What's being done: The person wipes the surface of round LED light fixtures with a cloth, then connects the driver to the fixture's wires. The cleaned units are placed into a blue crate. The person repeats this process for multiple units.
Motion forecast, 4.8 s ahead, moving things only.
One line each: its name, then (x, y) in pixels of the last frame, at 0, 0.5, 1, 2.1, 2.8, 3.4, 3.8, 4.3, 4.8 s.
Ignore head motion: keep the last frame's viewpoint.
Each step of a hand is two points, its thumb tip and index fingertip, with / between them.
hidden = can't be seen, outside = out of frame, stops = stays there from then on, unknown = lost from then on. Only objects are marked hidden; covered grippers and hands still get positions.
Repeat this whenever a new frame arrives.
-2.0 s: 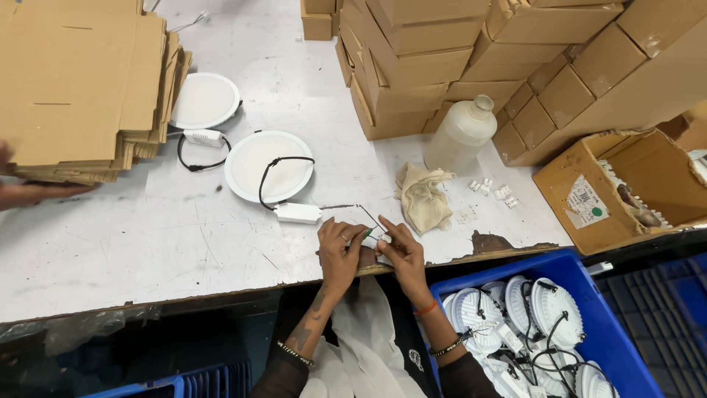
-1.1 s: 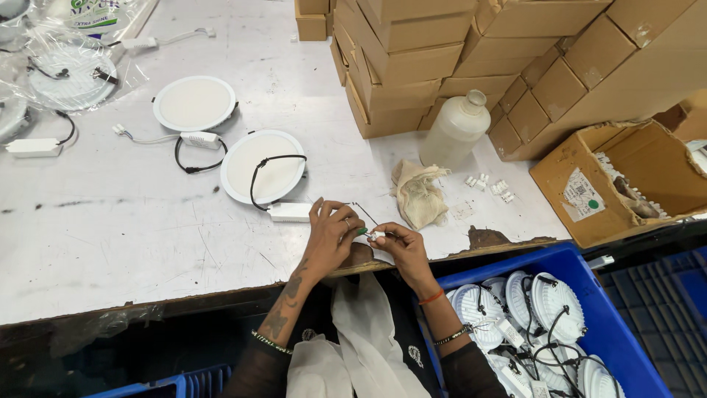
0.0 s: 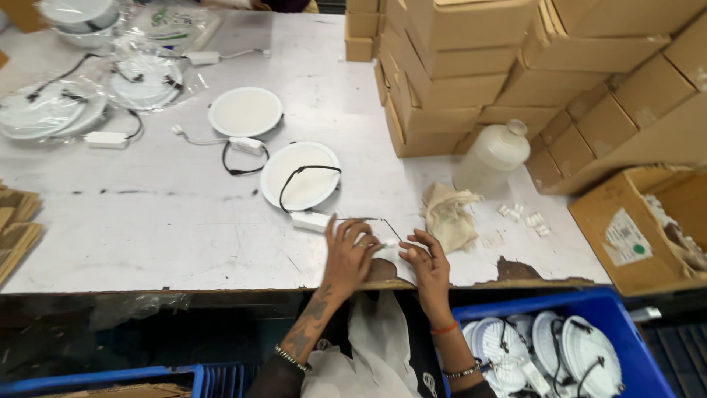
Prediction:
round white LED light: (300, 176) (305, 164) (311, 106) stops
white LED driver box: (310, 221) (275, 196) (277, 97) stops
small white wire connector: (391, 243) (345, 214) hidden hidden hidden hidden hidden hidden hidden
round white LED light: hidden hidden hidden (575, 290) (623, 318) (472, 313) (436, 284) (449, 258) (478, 263)
left hand: (376, 245)/(373, 241) (348, 219)/(321, 181) (302, 149)/(271, 122) (362, 181)/(361, 177) (444, 206)/(450, 196) (448, 302)/(463, 281) (426, 265)/(426, 260) (439, 240)/(434, 239) (469, 246)/(466, 242)
right hand: (410, 252)/(412, 237) (415, 256)/(409, 249) (463, 326)/(461, 320) (541, 291)/(575, 274) (660, 332)/(665, 330) (514, 321)/(512, 313) (516, 328)/(511, 310) (535, 391)/(531, 377) (537, 340)/(534, 334)

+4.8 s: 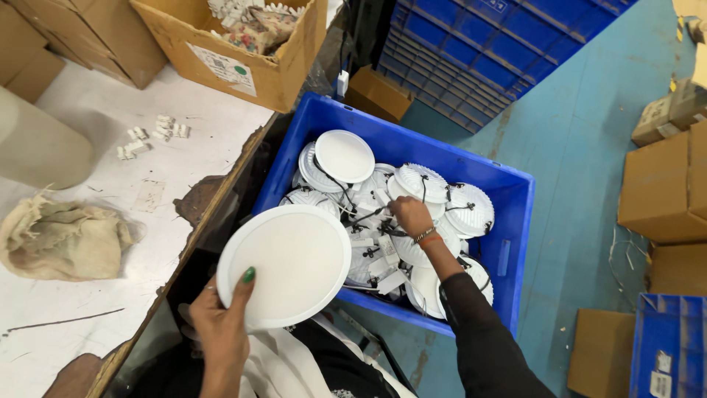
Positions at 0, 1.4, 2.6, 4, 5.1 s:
round white LED light: (284, 266) outside outside stops
white LED driver box: hidden (334, 222) (126, 355) outside outside
small white wire connector: hidden hidden hidden (137, 248) (110, 351)
left hand: (254, 275)/(249, 263) outside (141, 347)/(115, 336) (92, 394)/(93, 389) (97, 371)/(99, 368)
right hand: (392, 206)/(387, 204) (342, 238)/(325, 211) (155, 314)/(138, 320) (134, 253)/(129, 243) (111, 357)/(98, 348)

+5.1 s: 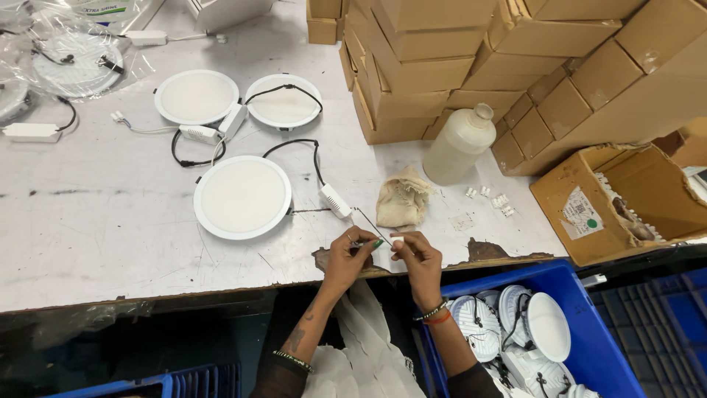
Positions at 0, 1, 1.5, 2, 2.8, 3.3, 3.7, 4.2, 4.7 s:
round white LED light: (243, 197) (243, 197) (243, 197) (243, 197) (243, 197) (243, 197) (243, 197) (236, 204) (293, 216)
white LED driver box: (335, 200) (335, 200) (335, 200) (335, 200) (335, 200) (335, 200) (384, 164) (377, 145) (377, 145)
small white wire connector: (397, 241) (393, 242) (391, 245) (390, 242) (387, 248) (406, 223) (422, 106) (436, 115) (436, 115)
beige wiping cloth: (402, 200) (402, 200) (402, 200) (402, 200) (402, 200) (402, 200) (402, 200) (401, 197) (324, 226)
left hand: (376, 243)/(376, 243) (373, 243)/(374, 242) (376, 247)/(376, 247) (371, 241)/(374, 231) (374, 247)/(375, 245) (342, 237)/(340, 222) (195, 205)/(171, 199) (218, 191)/(204, 193) (265, 212)/(259, 207)
right hand: (394, 245)/(393, 233) (390, 250)/(391, 236) (385, 252)/(387, 240) (392, 246)/(389, 235) (386, 253)/(384, 242) (404, 224)/(404, 215) (420, 130)/(437, 93) (394, 221)/(397, 205) (315, 252)/(311, 228)

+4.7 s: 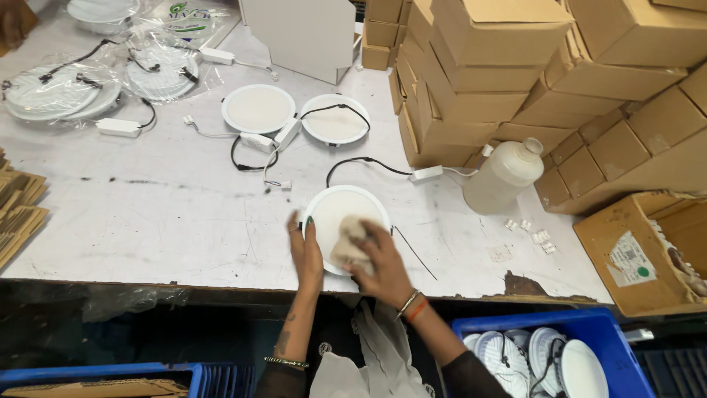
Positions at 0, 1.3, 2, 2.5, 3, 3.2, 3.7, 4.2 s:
beige wiping cloth: (353, 241) (342, 186) (382, 223) (367, 197) (368, 222) (328, 214) (384, 225) (378, 239)
left hand: (309, 221)/(303, 216) (300, 218)/(313, 225) (304, 212)/(315, 240) (299, 215)/(311, 241) (296, 214)/(308, 239) (295, 213)/(308, 237) (310, 213)/(310, 226) (306, 213)/(308, 224)
right hand: (353, 265)/(352, 241) (354, 214)/(328, 187) (388, 249)/(367, 224) (374, 220)/(356, 195) (375, 251)/(353, 224) (342, 233)/(317, 214) (389, 245)/(374, 223) (385, 259)/(372, 231)

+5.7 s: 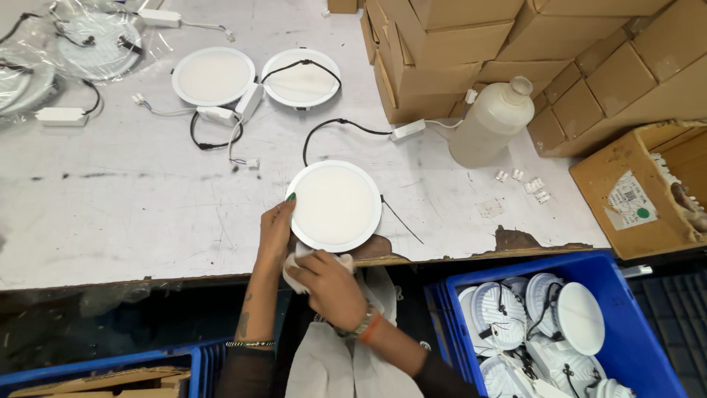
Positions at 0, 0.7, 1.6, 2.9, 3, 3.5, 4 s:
round white LED light: (334, 206) (341, 205) (341, 206) (334, 203) (333, 202) (328, 195) (315, 199)
beige wiping cloth: (309, 269) (344, 231) (331, 226) (317, 193) (321, 220) (314, 172) (349, 227)
left hand: (292, 200)/(305, 205) (296, 199)/(310, 202) (297, 199)/(310, 207) (266, 188)/(308, 198) (265, 187)/(307, 198) (285, 187)/(296, 217) (271, 199)/(288, 220)
right hand: (314, 283)/(290, 265) (351, 257)/(324, 240) (328, 256)/(303, 245) (325, 213)/(290, 207) (329, 232)/(294, 231) (328, 192)/(296, 179) (346, 253)/(326, 227)

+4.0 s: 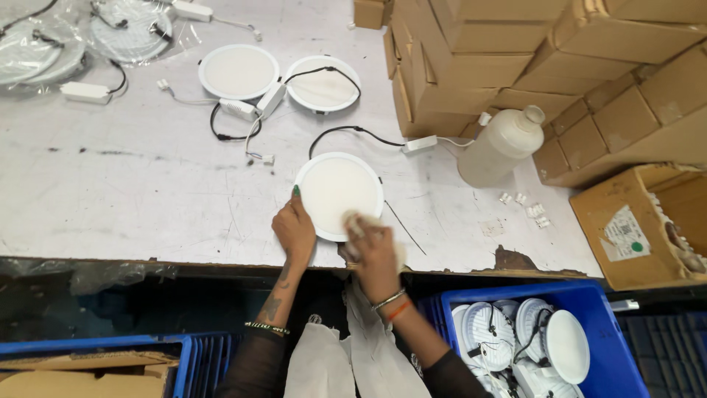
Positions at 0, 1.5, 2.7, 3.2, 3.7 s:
round white LED light: (338, 197) (283, 142) hidden hidden hidden
beige wiping cloth: (362, 230) (437, 237) (400, 207) stops
round white LED light: (567, 345) (567, 345) (553, 333) (555, 333) (609, 373)
left hand: (296, 191)/(308, 214) (278, 153)/(276, 152) unknown
right hand: (363, 253)/(347, 225) (452, 246)/(447, 219) (512, 320)/(522, 312) (548, 337)/(549, 339) outside/(629, 394)

